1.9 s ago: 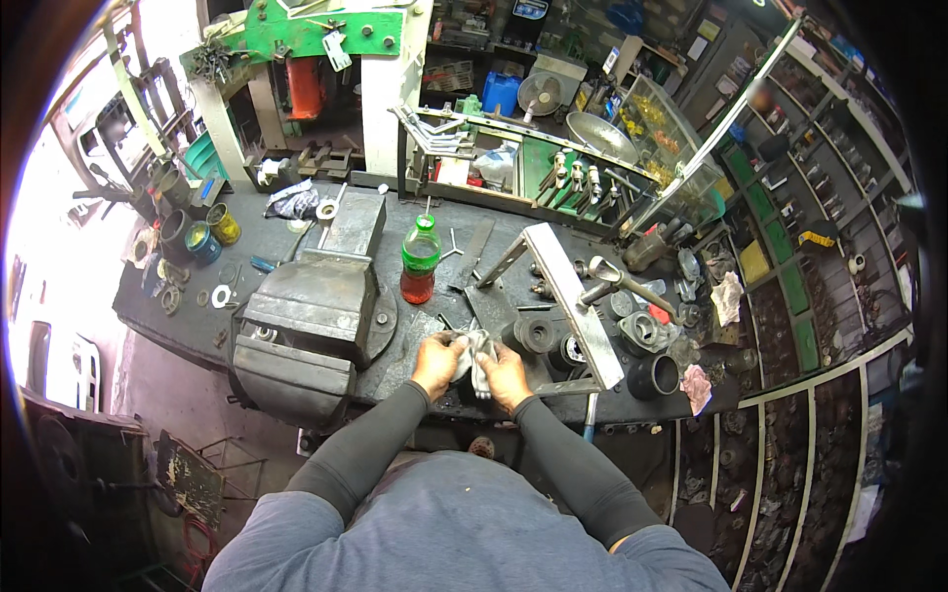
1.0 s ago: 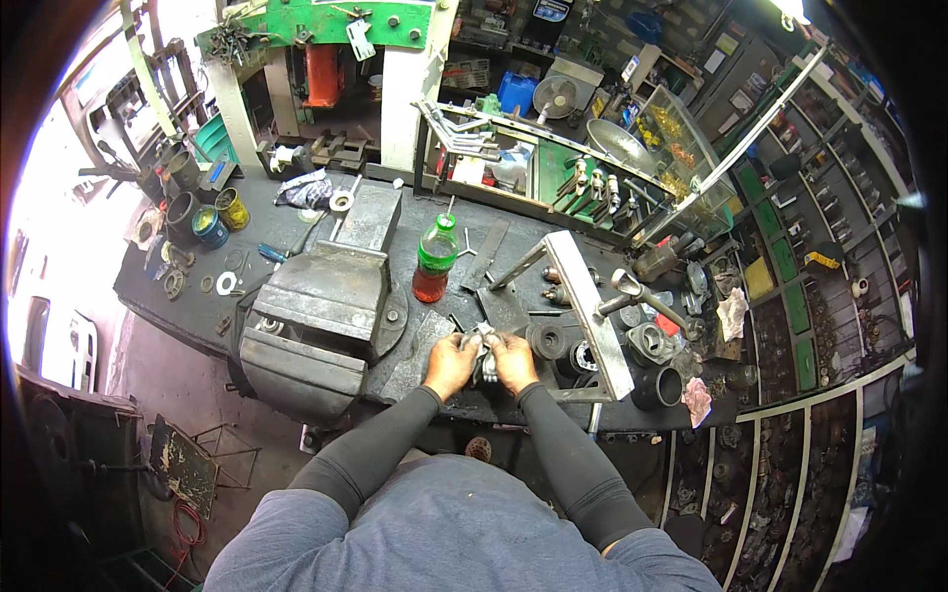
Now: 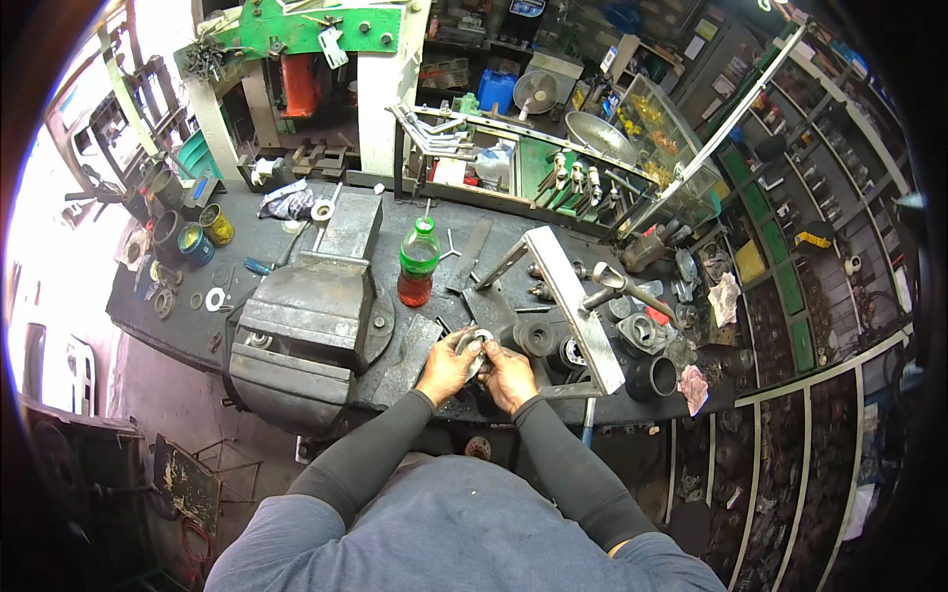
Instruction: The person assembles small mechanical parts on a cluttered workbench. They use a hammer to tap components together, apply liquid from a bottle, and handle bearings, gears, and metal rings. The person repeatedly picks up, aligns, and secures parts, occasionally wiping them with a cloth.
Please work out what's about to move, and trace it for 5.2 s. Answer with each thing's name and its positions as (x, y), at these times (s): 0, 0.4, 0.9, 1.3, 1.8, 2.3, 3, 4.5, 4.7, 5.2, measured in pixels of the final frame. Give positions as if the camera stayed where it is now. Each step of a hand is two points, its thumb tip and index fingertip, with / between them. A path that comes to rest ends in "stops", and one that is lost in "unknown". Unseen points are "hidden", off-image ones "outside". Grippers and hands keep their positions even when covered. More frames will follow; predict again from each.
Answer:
gray wiping rag: (476, 358) (452, 357) (458, 363) stops
small ring bearing: (478, 342) (487, 361) (422, 462) (320, 521) (176, 469) (167, 381) (200, 317) (275, 339) (274, 339) (232, 309)
toothed steel gear with shaft: hidden hidden (260, 339) (260, 339) (260, 339) (260, 339) (282, 346) (326, 391) (311, 374) (264, 338)
left hand: (477, 341)/(478, 330) (452, 364)/(426, 330) (425, 458)/(427, 430) (335, 523)/(322, 470) (195, 468)/(186, 435) (173, 382)/(176, 363) (193, 315)/(201, 306) (276, 339)/(287, 326) (274, 334)/(285, 318) (236, 325)/(245, 292)
right hand: (487, 343)/(478, 346) (510, 347)/(487, 349) (418, 474)/(418, 447) (309, 572)/(300, 496) (163, 488)/(159, 409) (147, 396)/(159, 338) (278, 360)/(291, 330) (295, 402)/(340, 365) (288, 385)/(329, 344) (263, 358)/(265, 302)

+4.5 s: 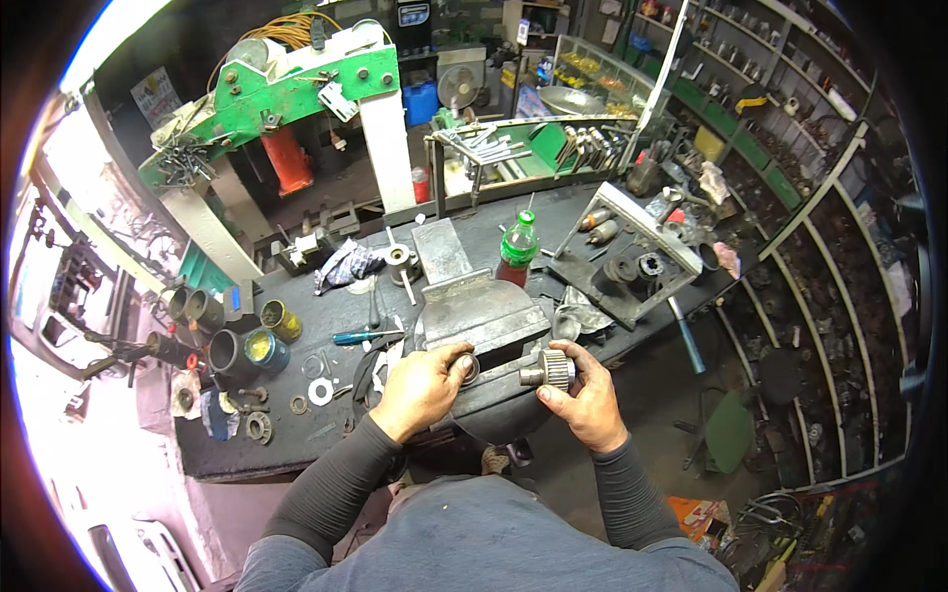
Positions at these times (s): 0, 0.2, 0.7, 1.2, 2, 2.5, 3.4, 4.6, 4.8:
small ring bearing: (465, 367) (462, 369) (404, 367) hidden hidden hidden hidden hidden hidden
toothed steel gear with shaft: (554, 369) (533, 365) (476, 362) (479, 355) (451, 358) (449, 360) (483, 355) stops
blue-handled claw hammer: (684, 332) (684, 332) (684, 332) (684, 332) (685, 329) (732, 344) (518, 326) (510, 332) (512, 276)
left hand: (471, 364)/(467, 351) (464, 362)/(459, 346) (417, 378)/(412, 342) (496, 410)/(472, 307) (475, 369)/(434, 332) (474, 375)/(426, 335) (509, 369)/(478, 325) (509, 368)/(479, 322) (502, 371)/(470, 325)
right hand: (540, 392)/(548, 345) (519, 387)/(528, 336) (481, 381)/(462, 330) (490, 380)/(481, 316) (678, 350)/(693, 330) (720, 346)/(715, 349) (506, 351)/(499, 329) (494, 352)/(487, 328) (498, 310)/(478, 287)

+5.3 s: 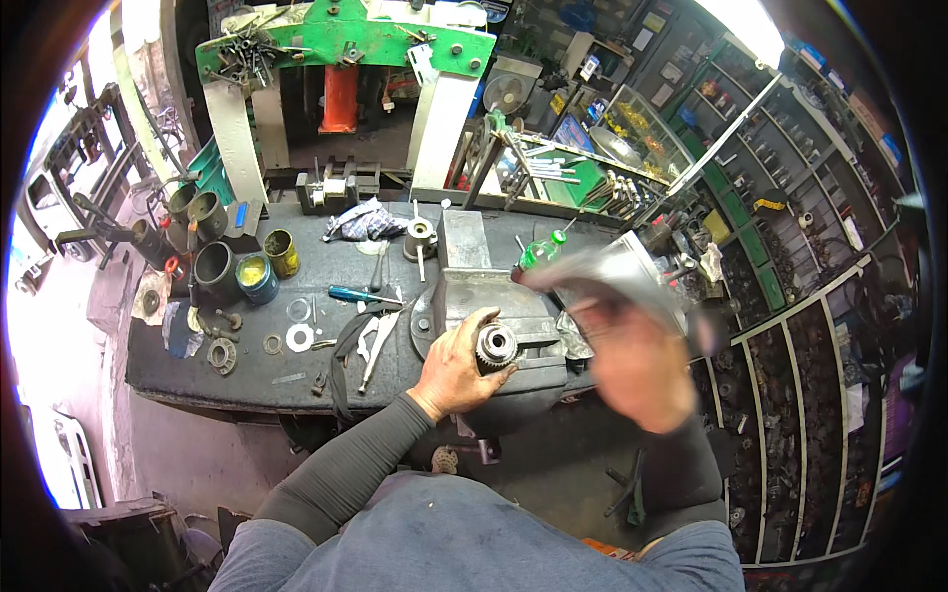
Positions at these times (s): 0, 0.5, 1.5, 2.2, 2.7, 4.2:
toothed steel gear with shaft: (496, 346) (499, 347) (487, 347) (372, 407) (363, 427) (351, 435)
blue-handled claw hammer: (610, 284) (553, 327) (590, 334) (560, 337) (571, 337) (589, 400)
left hand: (515, 368)/(498, 310) (515, 369)/(502, 312) (505, 367)/(487, 315) (328, 398)/(382, 383) (332, 426)/(349, 410) (375, 460)/(353, 408)
right hand: (564, 318)/(560, 297) (521, 344)/(524, 325) (558, 343)/(556, 326) (561, 345)/(565, 326) (567, 341)/(567, 319) (426, 459)/(408, 437)

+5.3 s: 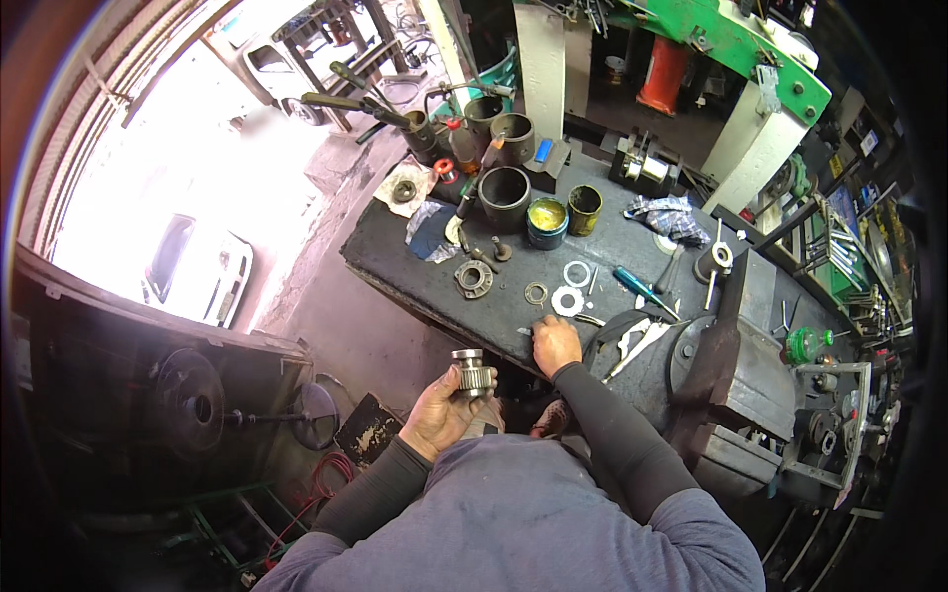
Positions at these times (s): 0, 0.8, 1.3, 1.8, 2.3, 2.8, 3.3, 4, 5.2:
toothed steel gear with shaft: (472, 377) (523, 331) (518, 319) (517, 324) (529, 340) (541, 336) stops
thin flat metal strip: (526, 332) (570, 361) (567, 359) (540, 341) (549, 348) (556, 353) (524, 357) stops
left hand: (450, 371)/(477, 364) (528, 355)/(531, 332) (519, 306)/(529, 322) (517, 299)/(532, 339) (532, 321)/(523, 355) (532, 329)/(525, 339) (518, 352)/(517, 348) (518, 355)/(525, 348) (517, 365)/(522, 356)
right hand: (537, 338)/(538, 334) (573, 363)/(574, 360) (570, 361)/(566, 356) (535, 344)/(546, 330) (541, 350)/(547, 346) (547, 356)/(558, 353) (528, 363)/(531, 363) (531, 367)/(523, 371) (535, 371)/(535, 373)

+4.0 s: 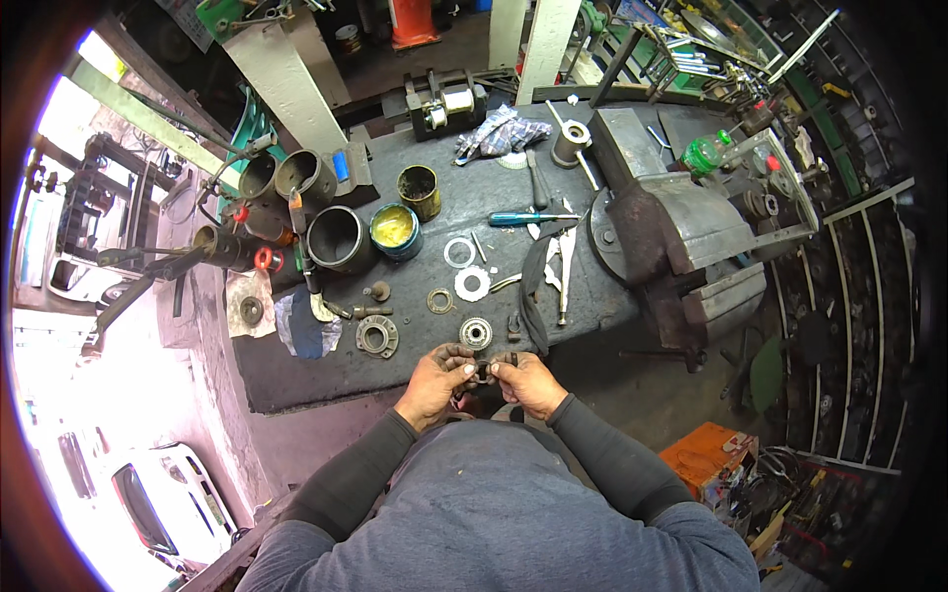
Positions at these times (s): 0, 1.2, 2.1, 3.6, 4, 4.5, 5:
toothed steel gear with shaft: (476, 333) (476, 333) (476, 333) (476, 333) (476, 336) (482, 335) (484, 350)
thin flat metal strip: (481, 367) (486, 367) (560, 282) (571, 307) hidden hidden hidden
black cloth strip: (532, 281) (532, 281) (532, 281) (542, 280) (558, 284) stops
left hand: (471, 365)/(470, 353) (478, 372)/(473, 360) (456, 363)/(444, 345) (532, 366)/(536, 324) (478, 361)/(452, 309) (487, 353)/(481, 305) (487, 346)/(468, 318)
right hand: (492, 364)/(487, 372) (496, 363)/(496, 363) (567, 275)/(560, 276) (574, 307)/(575, 290) (497, 339)/(503, 309) (523, 320)/(537, 323) (486, 375)/(496, 324)

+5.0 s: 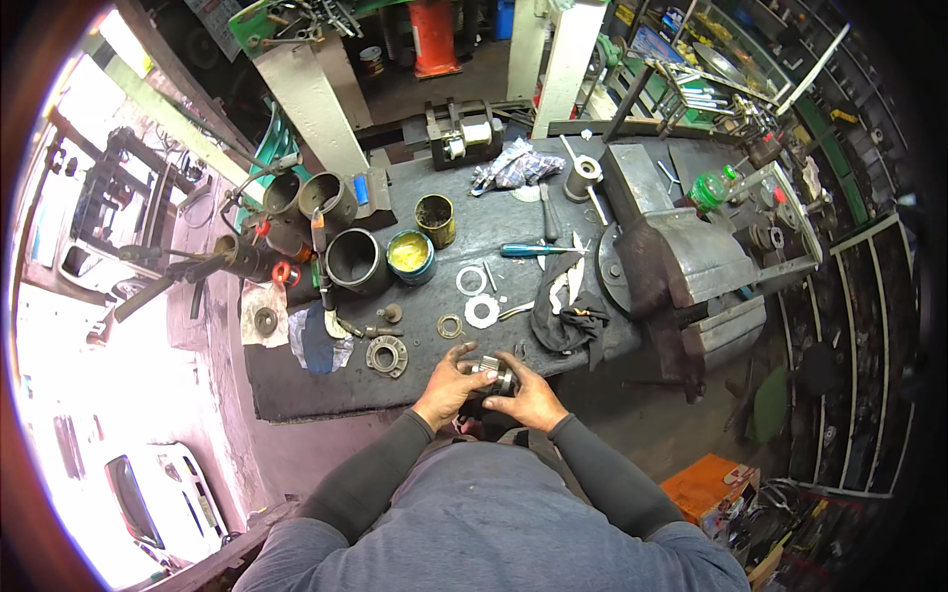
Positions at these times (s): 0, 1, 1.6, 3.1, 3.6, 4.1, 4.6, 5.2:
toothed steel gear with shaft: (490, 376) (472, 362) stops
left hand: (493, 372)/(476, 344) (472, 387)/(459, 353) (480, 375)/(468, 346) (483, 374)/(474, 345) (483, 376)/(474, 346) (481, 375)/(475, 344) (421, 363)/(425, 339) (391, 369)/(417, 376)
right hand: (490, 400)/(502, 351) (483, 361)/(495, 341) (492, 349)/(491, 343) (490, 342)/(492, 341) (494, 342)/(493, 344) (495, 342)/(492, 345) (534, 334)/(550, 303) (698, 212)/(717, 183)

